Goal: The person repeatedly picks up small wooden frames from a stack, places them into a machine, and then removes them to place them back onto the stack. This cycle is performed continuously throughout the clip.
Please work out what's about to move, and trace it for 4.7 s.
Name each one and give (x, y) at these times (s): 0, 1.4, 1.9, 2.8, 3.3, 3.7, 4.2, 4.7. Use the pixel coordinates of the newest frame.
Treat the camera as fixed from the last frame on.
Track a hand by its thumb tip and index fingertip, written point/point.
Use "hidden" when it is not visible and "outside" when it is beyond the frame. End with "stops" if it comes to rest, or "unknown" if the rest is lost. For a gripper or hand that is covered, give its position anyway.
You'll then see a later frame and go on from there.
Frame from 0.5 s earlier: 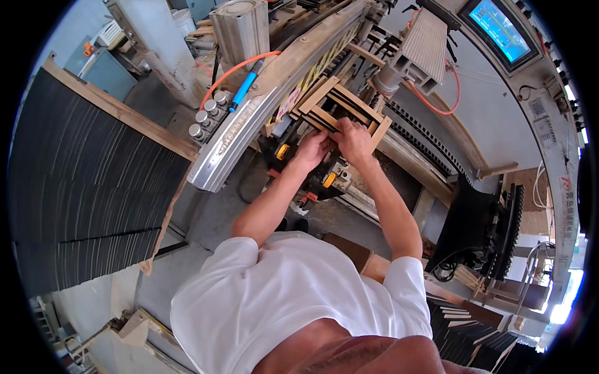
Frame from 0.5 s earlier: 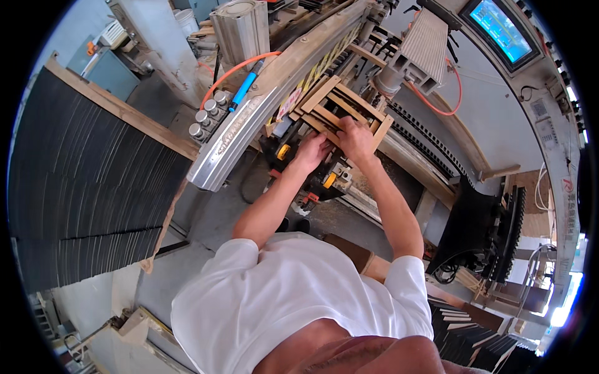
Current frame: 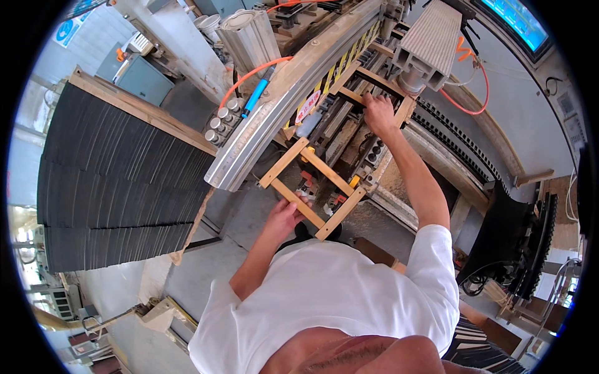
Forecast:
small wooden frame: (312, 188) (281, 206) (282, 209) (165, 240) (41, 243) (45, 200) hidden hidden
small wooden frame: (374, 95) (385, 62) (385, 61) (382, 63) (336, 105) (336, 105) hidden hidden
left hand: (294, 204)/(301, 194) (275, 213)/(277, 210) (279, 215)/(281, 213) (159, 266)/(156, 254) (38, 267)/(39, 256) (36, 222)/(41, 216) (194, 262)/(191, 258) (295, 211)/(297, 213)
right hand: (369, 110)/(368, 102) (383, 74)/(381, 71) (384, 74)/(380, 72) (379, 68)/(379, 65) (299, 152)/(298, 145) (287, 216)/(285, 211) (412, 318)/(425, 313) unknown

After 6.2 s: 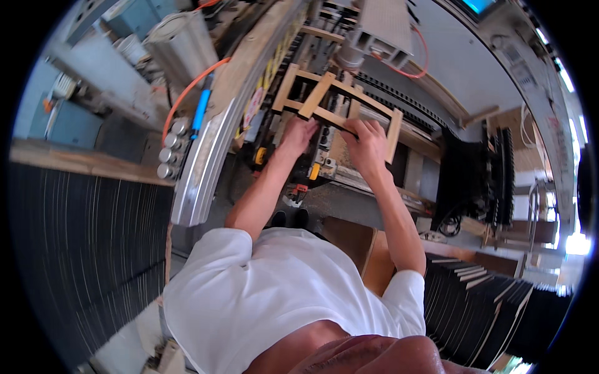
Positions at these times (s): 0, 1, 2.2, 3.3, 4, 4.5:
small wooden frame: (307, 95) (265, 205) (247, 212) (179, 332) hidden hidden
small wooden frame: (354, 112) (312, 69) (315, 42) (309, 41) (285, 74) (285, 74)
left hand: (316, 122)/(316, 116) (252, 221)/(255, 212) (238, 224)/(240, 222) (193, 277)/(190, 269) unknown
right hand: (347, 134)/(349, 127) (309, 85)/(307, 79) (311, 55)/(309, 52) (312, 53)/(308, 46) (265, 171)/(258, 169) (233, 243)/(231, 238)

